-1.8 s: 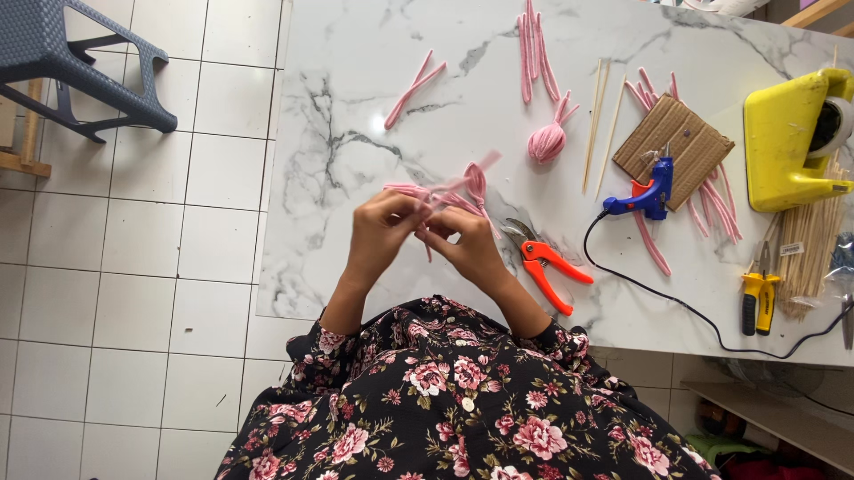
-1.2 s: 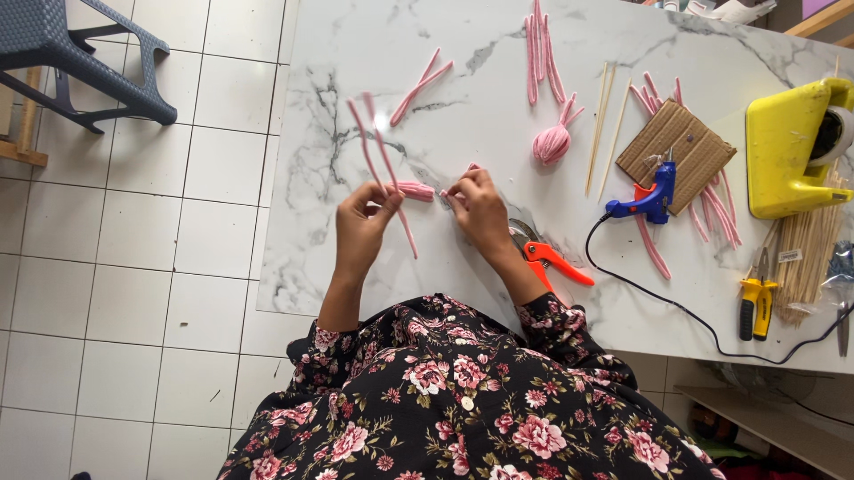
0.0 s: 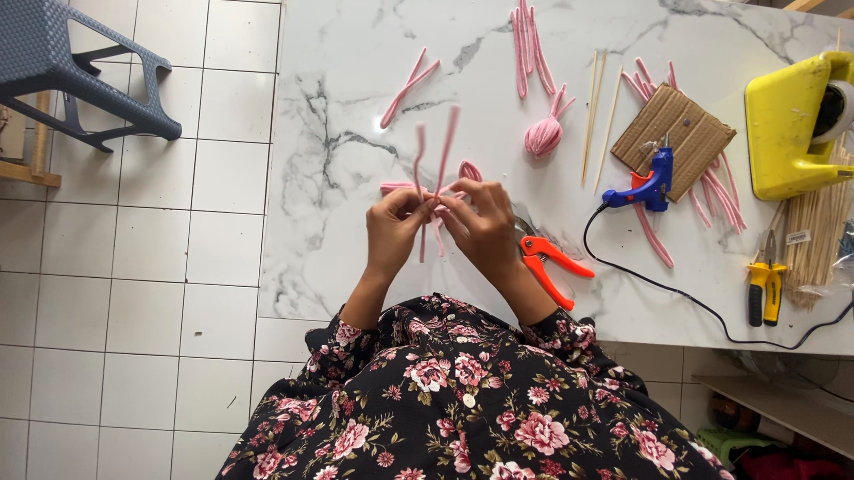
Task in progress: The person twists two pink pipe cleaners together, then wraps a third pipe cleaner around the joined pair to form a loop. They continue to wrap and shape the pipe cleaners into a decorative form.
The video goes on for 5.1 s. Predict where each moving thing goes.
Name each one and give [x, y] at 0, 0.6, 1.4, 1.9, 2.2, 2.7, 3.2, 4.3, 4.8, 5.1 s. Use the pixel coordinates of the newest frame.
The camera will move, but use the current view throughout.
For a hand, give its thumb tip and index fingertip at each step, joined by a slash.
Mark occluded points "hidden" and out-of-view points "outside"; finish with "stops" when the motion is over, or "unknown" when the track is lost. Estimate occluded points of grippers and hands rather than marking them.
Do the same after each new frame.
bunch of twisted pink pipe cleaners: [430, 195] [429, 201] [428, 201] [421, 203] [427, 201] [429, 195] [433, 195] [451, 201] [447, 200] [441, 196]
left hand: [438, 199]/[435, 197] [437, 193]/[438, 190] [435, 197]/[433, 200] [421, 190]/[422, 192] [429, 191]/[429, 192] [432, 184]/[432, 171] [440, 191]/[441, 194] [462, 220]/[454, 221] [444, 208]/[438, 211] [443, 207]/[438, 209]
right hand: [440, 205]/[442, 200] [465, 205]/[466, 199] [437, 210]/[437, 211] [435, 217]/[434, 225] [429, 215]/[435, 210] [436, 203]/[444, 210] [440, 203]/[444, 204] [442, 186]/[448, 191] [440, 181]/[447, 184] [431, 187]/[434, 183]

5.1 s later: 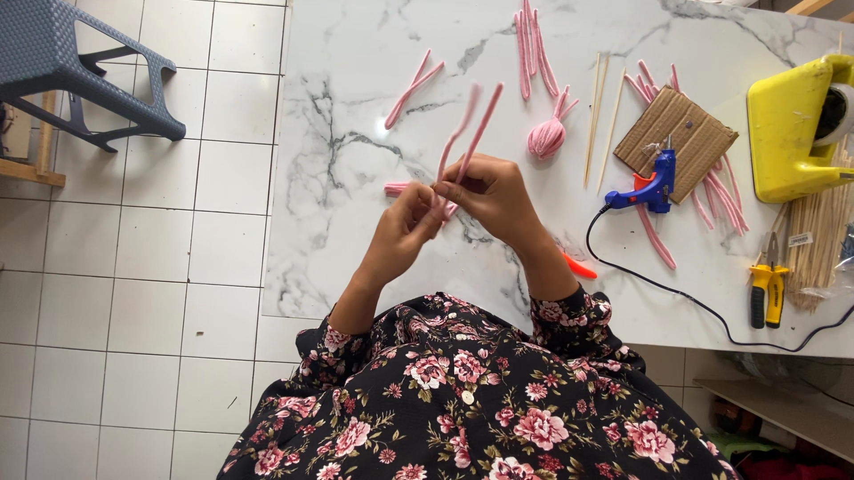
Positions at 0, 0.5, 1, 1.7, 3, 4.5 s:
bunch of twisted pink pipe cleaners: [443, 196] [387, 184] [443, 206] [444, 207] [434, 200] [434, 193]
left hand: [445, 207]/[440, 209] [394, 186]/[391, 193] [444, 208]/[442, 213] [448, 210]/[440, 212] [432, 199]/[426, 203] [443, 188]/[438, 187]
right hand: [434, 187]/[437, 183] [462, 202]/[464, 197] [451, 202]/[453, 197] [450, 204]/[450, 192] [441, 203]/[444, 191] [437, 208]/[444, 206]

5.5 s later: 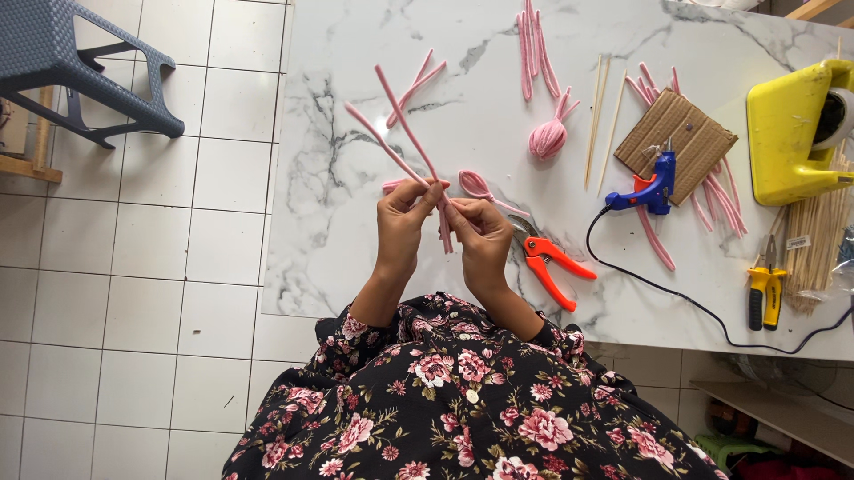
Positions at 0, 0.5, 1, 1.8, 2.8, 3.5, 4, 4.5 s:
bunch of twisted pink pipe cleaners: [439, 193] [444, 207] [460, 212] [457, 210] [452, 232] [451, 227] [455, 211] [445, 207]
left hand: [442, 184]/[445, 181] [459, 216]/[458, 223] [460, 232]/[453, 237] [454, 218]/[455, 225] [443, 220]/[438, 229] [445, 226]/[444, 229] [449, 225]/[442, 225] [450, 211]/[444, 211]
right hand: [449, 205]/[451, 212] [462, 196]/[460, 188] [477, 180]/[470, 189] [460, 193]/[457, 202] [441, 228]/[441, 219] [451, 228]/[452, 229] [455, 217]/[462, 222] [456, 213]/[458, 216]

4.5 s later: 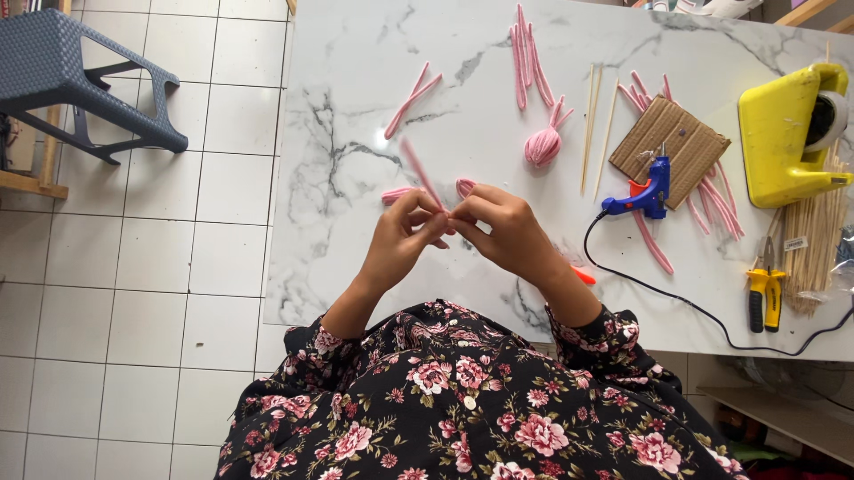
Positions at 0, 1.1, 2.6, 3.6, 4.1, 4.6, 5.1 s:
bunch of twisted pink pipe cleaners: [442, 212] [432, 198] [453, 190] [446, 199] [444, 198] [442, 259] [440, 270]
left hand: [446, 217]/[441, 216] [440, 196]/[434, 199] [402, 220]/[378, 230] [449, 201]/[444, 198] [451, 197]/[451, 186] [457, 260]/[449, 269] [452, 272]/[455, 274]
right hand: [453, 218]/[455, 221] [444, 208]/[446, 204] [457, 192]/[459, 186] [452, 199]/[450, 190] [448, 202]/[452, 195] [449, 243]/[442, 234] [447, 252]/[449, 254]

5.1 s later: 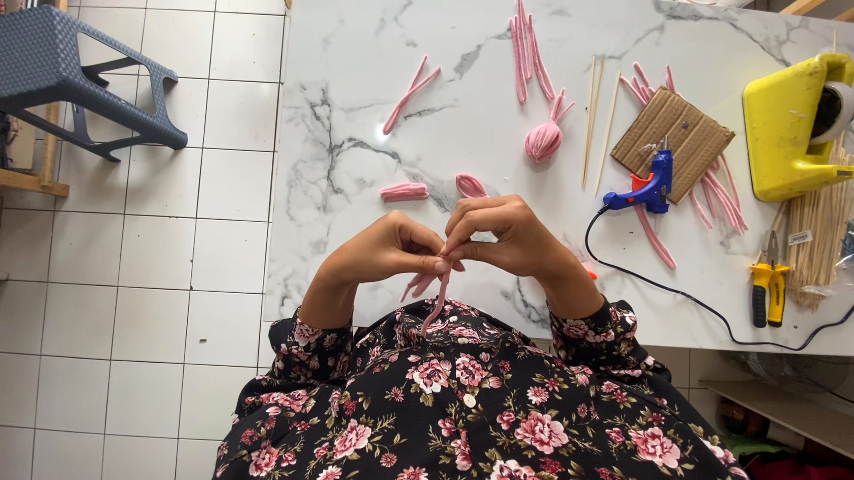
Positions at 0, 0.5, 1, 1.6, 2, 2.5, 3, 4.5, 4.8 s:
bunch of twisted pink pipe cleaners: [438, 271] [439, 222] [446, 220] [447, 219] [444, 223] [438, 225] [440, 222] [433, 218] [447, 220]
left hand: [450, 272]/[453, 274] [438, 216]/[431, 212] [436, 203]/[434, 207] [441, 207]/[435, 201] [442, 212]/[437, 210] [440, 210]/[435, 208] [437, 212]/[434, 205] stops
right hand: [445, 253]/[447, 255] [441, 224]/[442, 199] [451, 209]/[448, 195] [457, 206]/[449, 200] [461, 207]/[452, 200] [447, 216]/[444, 203] [443, 218]/[444, 199] [455, 206]/[445, 202] [453, 211]/[447, 192]

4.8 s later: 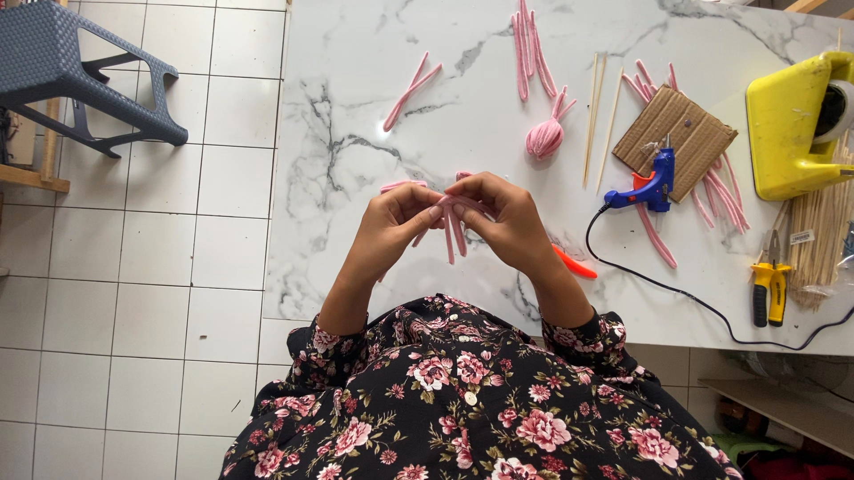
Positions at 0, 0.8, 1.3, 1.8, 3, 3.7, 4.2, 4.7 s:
left hand: [439, 210]/[442, 200] [443, 213]/[439, 213] [445, 214]/[438, 212] [446, 212]/[439, 210] [443, 201]/[435, 196] [444, 194]/[441, 191] stops

